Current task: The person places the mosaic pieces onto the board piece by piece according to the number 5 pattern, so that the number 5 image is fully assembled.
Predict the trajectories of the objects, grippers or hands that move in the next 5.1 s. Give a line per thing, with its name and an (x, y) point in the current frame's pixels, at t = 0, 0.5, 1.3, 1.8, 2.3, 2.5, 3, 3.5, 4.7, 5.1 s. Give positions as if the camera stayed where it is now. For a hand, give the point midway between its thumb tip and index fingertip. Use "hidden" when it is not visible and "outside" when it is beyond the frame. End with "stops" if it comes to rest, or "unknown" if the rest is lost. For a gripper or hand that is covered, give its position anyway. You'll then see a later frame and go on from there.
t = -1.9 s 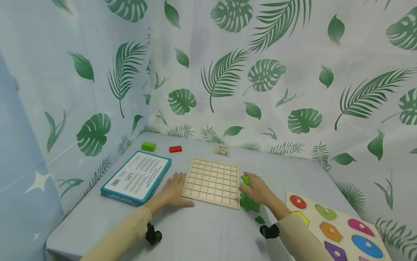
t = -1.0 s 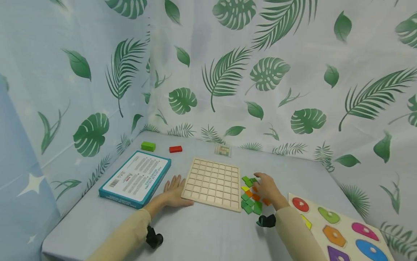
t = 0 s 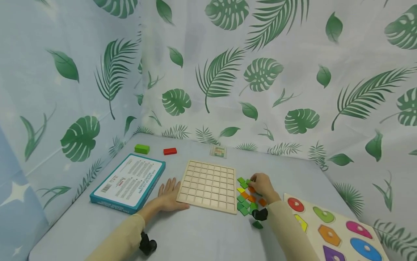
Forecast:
light green square tile: (249, 181) (245, 175) (228, 174) (224, 173) stops
light green square tile: (241, 180) (241, 180) (241, 180) (241, 180) (241, 180) (241, 180) (241, 180) (241, 180) (242, 176) (232, 172)
right hand: (256, 182) (251, 175) (235, 174) (231, 173) (229, 173) (230, 172) (243, 172) (251, 176) (250, 176) (240, 172)

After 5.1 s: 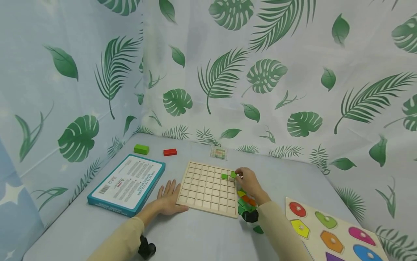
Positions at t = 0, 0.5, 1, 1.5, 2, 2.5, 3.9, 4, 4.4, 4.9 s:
light green square tile: (233, 175) (224, 172) (218, 173) stops
light green square tile: hidden hidden hidden hidden hidden hidden (243, 186) (243, 183) (237, 175) (227, 172)
right hand: (242, 175) (232, 172) (227, 173) (226, 174) (227, 171) (241, 172) (251, 186) (250, 184) (244, 175) (233, 172)

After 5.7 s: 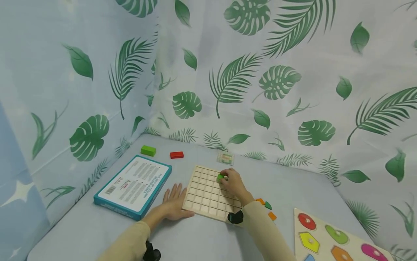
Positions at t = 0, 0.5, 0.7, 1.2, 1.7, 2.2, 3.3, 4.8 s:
dark green quarter-circle tile: (268, 205) (268, 205) (268, 205) (268, 205) hidden hidden (267, 199) (231, 183)
right hand: (227, 176) (224, 177) (224, 177) (231, 176) (250, 181) (268, 191) (273, 199) (239, 180)

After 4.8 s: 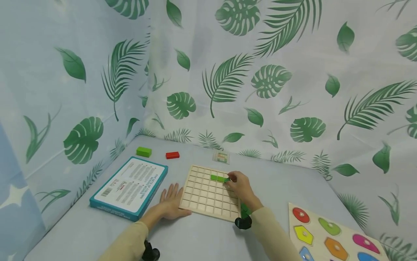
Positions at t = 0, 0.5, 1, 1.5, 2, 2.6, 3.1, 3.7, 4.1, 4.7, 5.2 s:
dark green quarter-circle tile: (227, 181) (214, 177) (207, 174) stops
orange square tile: (254, 197) (254, 197) (254, 197) (254, 197) (254, 197) (254, 197) (254, 197) (253, 196) (252, 193) (233, 183) (219, 180)
right hand: (234, 178) (222, 174) (214, 172) (212, 173) (226, 173) (242, 178) (256, 187) (259, 194) (259, 191) (240, 180) (226, 178)

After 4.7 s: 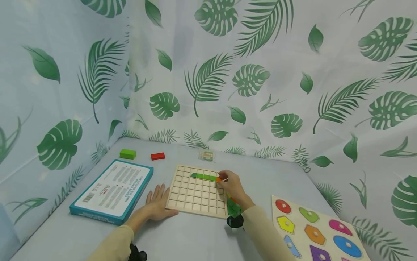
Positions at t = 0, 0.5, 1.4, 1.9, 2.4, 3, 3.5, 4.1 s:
orange square tile: (219, 180) (205, 177) (193, 179) stops
right hand: (226, 177) (212, 175) (199, 177) (200, 176) (202, 176) (221, 178) (240, 183) (257, 194)

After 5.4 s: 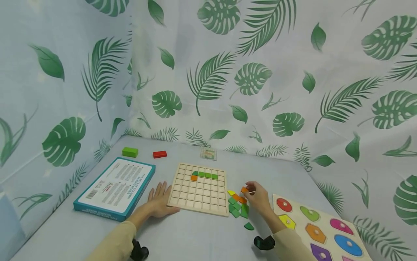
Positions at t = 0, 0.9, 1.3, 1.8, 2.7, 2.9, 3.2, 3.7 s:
orange square tile: (245, 190) (215, 182) (206, 180) (197, 181) (193, 183) stops
right hand: (252, 188) (223, 179) (214, 177) (205, 178) (201, 180) (204, 178) (214, 177) (228, 179)

